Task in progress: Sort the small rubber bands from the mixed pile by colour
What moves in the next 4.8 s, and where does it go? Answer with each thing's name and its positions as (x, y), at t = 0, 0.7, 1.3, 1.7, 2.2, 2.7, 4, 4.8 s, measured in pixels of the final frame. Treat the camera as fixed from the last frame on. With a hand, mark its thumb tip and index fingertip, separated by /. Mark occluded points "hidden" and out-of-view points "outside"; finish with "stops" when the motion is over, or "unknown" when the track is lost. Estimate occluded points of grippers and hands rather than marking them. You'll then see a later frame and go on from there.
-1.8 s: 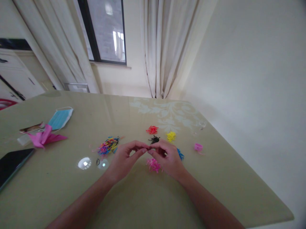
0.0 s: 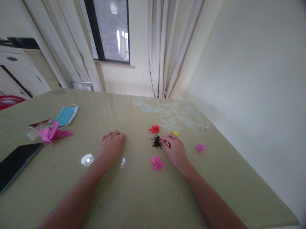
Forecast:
blue rubber band: hidden hidden (148, 145) (152, 147) (152, 147) (153, 148) (162, 147) hidden
left hand: (123, 139)/(125, 138) (123, 135)/(125, 136) (147, 146)/(147, 144) (150, 150)/(151, 148) (149, 148)/(150, 147) (149, 150)/(150, 149) (144, 144)/(145, 143) (125, 134)/(124, 137)
right hand: (161, 140)/(159, 140) (162, 137)/(159, 137) (151, 149)/(149, 145) (153, 148)/(152, 148) (154, 149)/(152, 147) (154, 149)/(153, 148) (164, 145)/(163, 149) (182, 139)/(188, 149)

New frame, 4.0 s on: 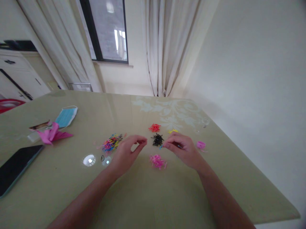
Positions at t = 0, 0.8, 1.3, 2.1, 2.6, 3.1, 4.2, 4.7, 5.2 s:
red rubber band: hidden hidden (152, 146) (154, 147) (157, 138) (154, 126) hidden hidden hidden
black rubber band: hidden hidden hidden hidden hidden hidden (133, 132) (148, 144) (149, 144)
left hand: (145, 143)/(145, 142) (125, 134)/(125, 136) (150, 146)/(151, 148) (151, 146)/(151, 148) (134, 136)/(137, 135) (126, 135)/(127, 136) (132, 130)/(131, 129) (146, 142)/(145, 141) (147, 144)/(147, 142)
right hand: (164, 144)/(164, 147) (182, 137)/(189, 147) (153, 148)/(153, 146) (158, 144)/(157, 150) (160, 138)/(159, 140) (157, 124)/(156, 128) (153, 142)/(151, 144) (150, 146)/(149, 146) (153, 145)/(151, 147)

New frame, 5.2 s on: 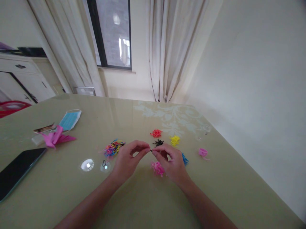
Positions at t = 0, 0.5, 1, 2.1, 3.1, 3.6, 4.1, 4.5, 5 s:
black rubber band: hidden hidden hidden (148, 149) (153, 150) (154, 151) (156, 158) (162, 142) (160, 145)
left hand: (149, 150)/(148, 148) (149, 150)/(149, 150) (144, 145)/(145, 146) (146, 147)/(148, 148) (152, 153)/(153, 151) (151, 152)/(153, 152) (153, 156)/(153, 159) (129, 142)/(130, 142) (125, 143)/(125, 145)
right hand: (154, 151)/(153, 153) (156, 150)/(154, 153) (161, 148)/(160, 152) (158, 147)/(157, 146) (156, 152)/(152, 151) (156, 153)/(152, 154) (159, 157)/(159, 164) (165, 142)/(163, 145) (162, 145)/(160, 144)

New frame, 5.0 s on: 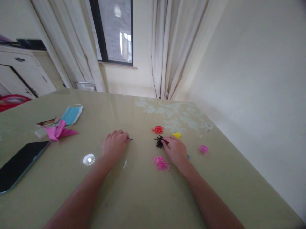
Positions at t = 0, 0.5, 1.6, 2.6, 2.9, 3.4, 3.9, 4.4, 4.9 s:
black rubber band: (131, 139) (132, 135) (156, 146) (157, 148) (160, 145) (162, 141) hidden hidden hidden
black rubber band: hidden (131, 139) (131, 139) (131, 139) (132, 138) (132, 137) (133, 135) (153, 146) (154, 143)
left hand: (127, 138)/(127, 140) (130, 135)/(130, 138) (154, 148)/(155, 146) (154, 147)/(155, 149) (145, 138)/(148, 139) (130, 140)/(131, 141) (131, 136)/(132, 137) (152, 146)/(152, 148) (145, 145)/(144, 147)
right hand: (163, 141)/(162, 140) (163, 141)/(160, 142) (159, 148)/(157, 147) (160, 148)/(159, 152) (162, 143)/(161, 146) (164, 141)/(163, 142) (164, 140)/(161, 141) (154, 146)/(152, 146) (157, 144)/(155, 145)

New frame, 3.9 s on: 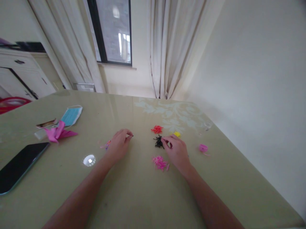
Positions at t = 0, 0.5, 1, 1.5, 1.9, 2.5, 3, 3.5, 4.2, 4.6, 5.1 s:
black rubber band: (132, 135) (152, 145) (153, 143) (154, 140) hidden hidden hidden hidden hidden hidden hidden
black rubber band: hidden hidden hidden hidden (154, 143) (160, 135) (161, 136) hidden hidden hidden hidden
blue rubber band: hidden hidden hidden hidden hidden hidden hidden hidden (150, 143) (152, 142) (159, 141)
left hand: (130, 136)/(131, 137) (151, 146)/(151, 147) (144, 145)/(144, 146) (138, 142)/(140, 140) (151, 146)/(154, 143) (143, 139)/(145, 139) (130, 139)/(130, 140) (134, 135)/(135, 138) (151, 142)/(149, 141) (152, 141)/(150, 142) (149, 138)/(150, 141)
right hand: (163, 139)/(160, 140) (153, 146)/(151, 146) (156, 143)/(154, 145) (158, 143)/(154, 142) (158, 146)/(155, 145) (161, 134)/(158, 136) (163, 136)/(160, 136) (162, 136)/(159, 136) (152, 144)/(151, 144) (154, 144)/(153, 145) (161, 144)/(160, 147)

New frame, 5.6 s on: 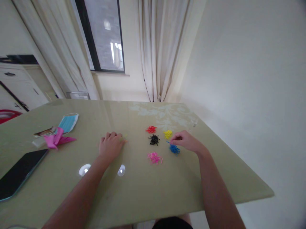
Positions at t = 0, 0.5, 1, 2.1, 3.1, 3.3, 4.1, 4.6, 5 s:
yellow rubber band: hidden hidden (145, 143) (149, 142) (169, 132) hidden hidden hidden hidden
pink rubber band: hidden hidden hidden hidden hidden hidden (146, 141) (146, 143) (151, 153)
left hand: (123, 139)/(122, 138) (124, 137)/(124, 139) (144, 142)/(144, 144) (147, 142)/(148, 143) (127, 140)/(132, 141) (128, 138)/(132, 139) (146, 142)/(145, 140) (145, 140)/(146, 144) (121, 130)/(122, 129)
right hand: (169, 143)/(171, 144) (171, 137)/(172, 139) (146, 145)/(147, 143) (152, 142)/(151, 143) (170, 130)/(169, 132) (171, 130)/(170, 132) (147, 142)/(147, 143) (148, 141)/(148, 146) (151, 151)/(152, 153)

